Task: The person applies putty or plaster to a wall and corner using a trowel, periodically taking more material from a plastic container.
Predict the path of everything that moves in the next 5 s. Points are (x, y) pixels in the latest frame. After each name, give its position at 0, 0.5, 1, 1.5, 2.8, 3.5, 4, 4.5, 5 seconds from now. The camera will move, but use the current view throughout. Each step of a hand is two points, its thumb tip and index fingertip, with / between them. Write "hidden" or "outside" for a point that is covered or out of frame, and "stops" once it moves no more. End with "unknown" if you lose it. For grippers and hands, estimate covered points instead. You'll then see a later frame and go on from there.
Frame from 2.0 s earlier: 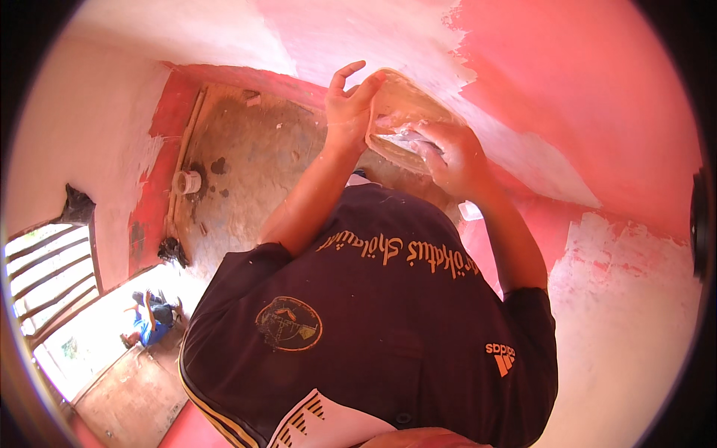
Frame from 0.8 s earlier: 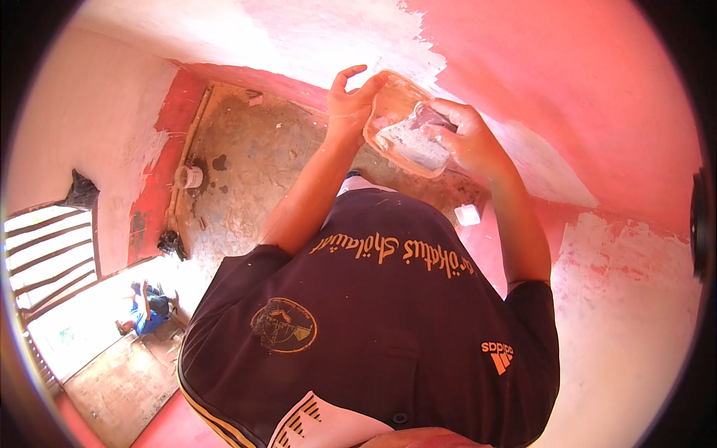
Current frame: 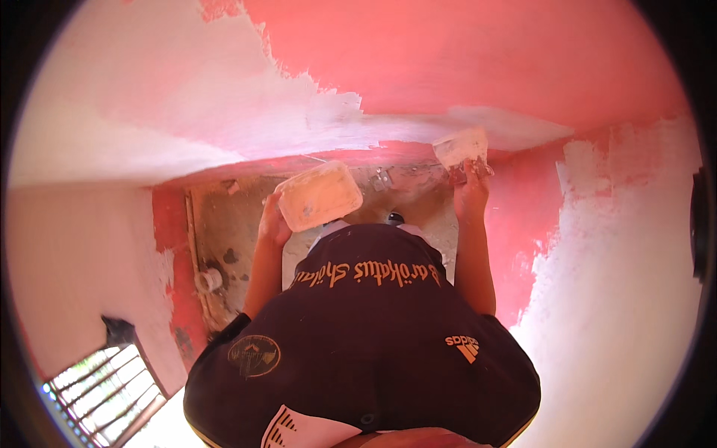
rectangular plastic putty container: (319, 195) (249, 197) (234, 199) (229, 199) (229, 204) stops
wide putty scraper: (462, 150) (442, 117) (459, 117) (443, 112) (370, 170) (373, 120) (343, 125) (333, 137) (336, 133)
left hand: (282, 191)/(297, 181) (225, 196)/(235, 186) (208, 195)/(222, 189) (205, 195)/(219, 190) (199, 205)/(207, 197) (201, 208)/(210, 201) (201, 215)/(208, 207) (203, 210)/(210, 203) (201, 209)/(208, 201)
right hand: (468, 163)/(470, 152) (422, 122)/(426, 120) (448, 130)/(446, 128) (438, 131)/(428, 122) (356, 151)/(364, 138) (356, 131)/(367, 127) (333, 138)/(335, 131) (331, 151)/(338, 138) (344, 148)/(349, 141)

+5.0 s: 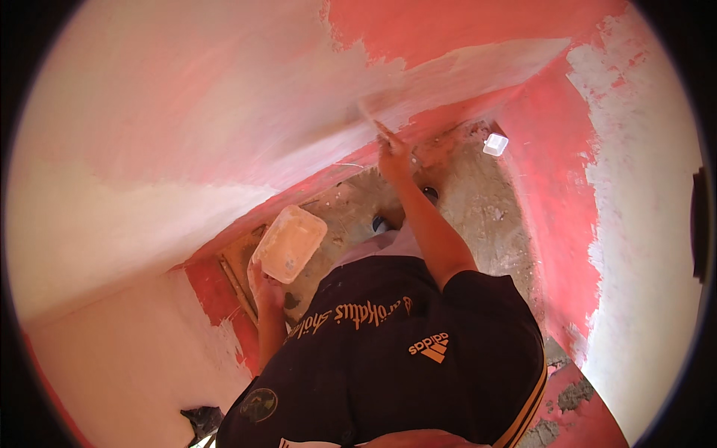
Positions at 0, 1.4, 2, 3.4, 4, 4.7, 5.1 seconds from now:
rectangular plastic putty container: (290, 244) (288, 239) (289, 236) (282, 234) (282, 237) (269, 241) (271, 239)
wide putty scraper: (374, 121) (404, 87) (380, 136) (498, 71) (482, 65) (483, 60) (521, 69)
left hand: (257, 260)/(262, 248) (257, 256)/(259, 246) (254, 253)/(258, 242) (247, 248)/(255, 236) (250, 250)/(255, 238) (238, 251)/(244, 239) (237, 252)/(243, 239)
right hand: (390, 133)/(390, 124) (398, 110)/(396, 99) (389, 133)/(379, 126) (483, 86)/(481, 84) (475, 82)/(470, 81) (478, 80)/(480, 69) (507, 76)/(501, 75)

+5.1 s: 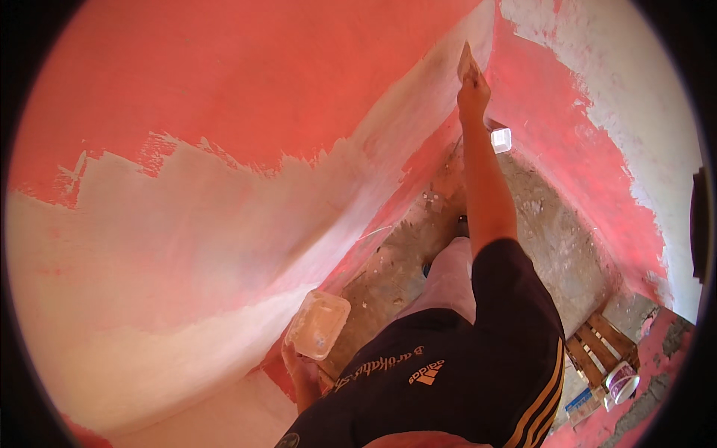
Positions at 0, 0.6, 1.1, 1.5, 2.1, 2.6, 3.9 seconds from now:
rectangular plastic putty container: (318, 325) (326, 319) (322, 321) (323, 317) (336, 298) (350, 285) (393, 246)
wide putty scraper: (466, 63) (468, 53) (446, 86) (370, 181) (371, 195) (407, 134) (491, 66)
left hand: (289, 343)/(293, 331) (297, 337)/(295, 328) (295, 343)/(292, 333) (294, 338)/(292, 327) (304, 319)/(307, 308) (318, 302)/(319, 291) (361, 267)/(361, 257)
right hand: (459, 78)/(454, 81) (476, 60)/(467, 55) (455, 96)/(447, 101) (398, 180)/(390, 163) (381, 208)/(374, 196) (412, 152)/(408, 134) (483, 77)/(476, 69)

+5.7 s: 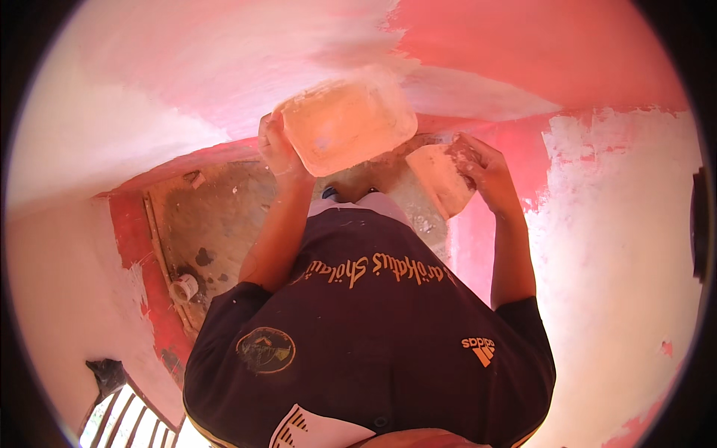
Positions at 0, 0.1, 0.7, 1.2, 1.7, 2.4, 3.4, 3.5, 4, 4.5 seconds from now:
rectangular plastic putty container: (347, 123) (343, 129) (363, 123) (368, 120) (363, 125) (347, 139) (363, 159) (366, 160) (368, 171) (363, 176)
wide putty scraper: (441, 177) (476, 156) (465, 144) (474, 155) (463, 163) (447, 169) (462, 142) (458, 145) (458, 147) (466, 146)
left hand: (274, 116)/(293, 108) (272, 121)/(289, 113) (291, 105)/(319, 92) (276, 102)/(302, 84) (281, 100)/(304, 86) (278, 116)/(293, 102) (296, 108)/(315, 105) (303, 106)/(322, 105) (306, 119)/(328, 125) (305, 115)/(323, 118)
right hand: (468, 161)/(462, 133) (494, 149)/(488, 128) (477, 178)/(493, 175) (502, 149)/(503, 125) (487, 149)/(484, 120) (465, 157)/(464, 130) (482, 123)/(475, 89) (479, 124)/(470, 89) (480, 131)/(465, 95) (488, 132)/(476, 101)

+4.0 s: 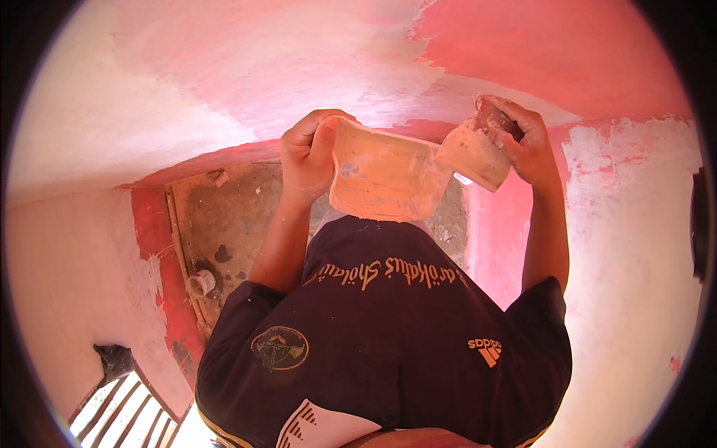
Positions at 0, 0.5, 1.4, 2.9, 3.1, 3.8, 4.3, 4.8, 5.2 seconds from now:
rectangular plastic putty container: (388, 171) (383, 176) (370, 159) (494, 209) (494, 212) (499, 227) (494, 230) (491, 229) (490, 224)
wide putty scraper: (476, 151) (485, 151) (492, 144) (528, 248) (527, 252) (535, 247) (537, 242) (537, 239) (547, 242)
left hand: (329, 118)/(350, 124) (328, 114)/(345, 117) (303, 112)/(322, 114) (455, 186)/(473, 184) (459, 190)/(473, 186) (477, 212)/(479, 204) (469, 205)/(472, 211) (466, 204)/(471, 213) (457, 201)/(463, 207)
right hand: (498, 135)/(483, 100) (506, 137)/(495, 107) (523, 160)/(522, 148) (539, 240)/(537, 211) (538, 242)/(538, 215) (544, 242)/(548, 218) (547, 239)/(555, 215) (549, 235)/(556, 212) (557, 239)/(566, 218)

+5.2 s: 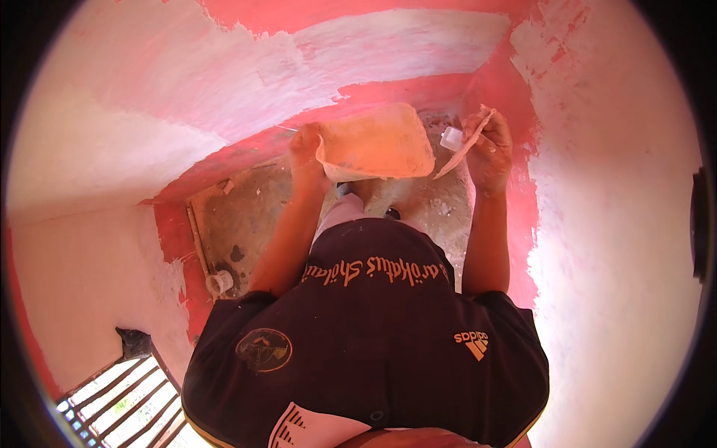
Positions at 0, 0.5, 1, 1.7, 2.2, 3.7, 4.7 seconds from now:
rectangular plastic putty container: (375, 143) (417, 144) (418, 144) (420, 145) (415, 143) (406, 156) (369, 152)
wide putty scraper: (464, 146) (504, 166) (492, 157) (490, 160) (482, 148) (471, 158) (456, 130)
left hand: (316, 126)/(326, 130) (359, 112)/(362, 108) (350, 104)/(363, 109) (360, 114)/(365, 119) (359, 120)/(363, 121) (339, 127)/(353, 131) (314, 124)/(322, 122)
right hand: (478, 138)/(480, 108) (500, 148)/(489, 118) (496, 154)/(484, 120) (491, 147)/(487, 119) (483, 151)/(480, 119) (479, 151)/(475, 120) (482, 130)/(470, 101)

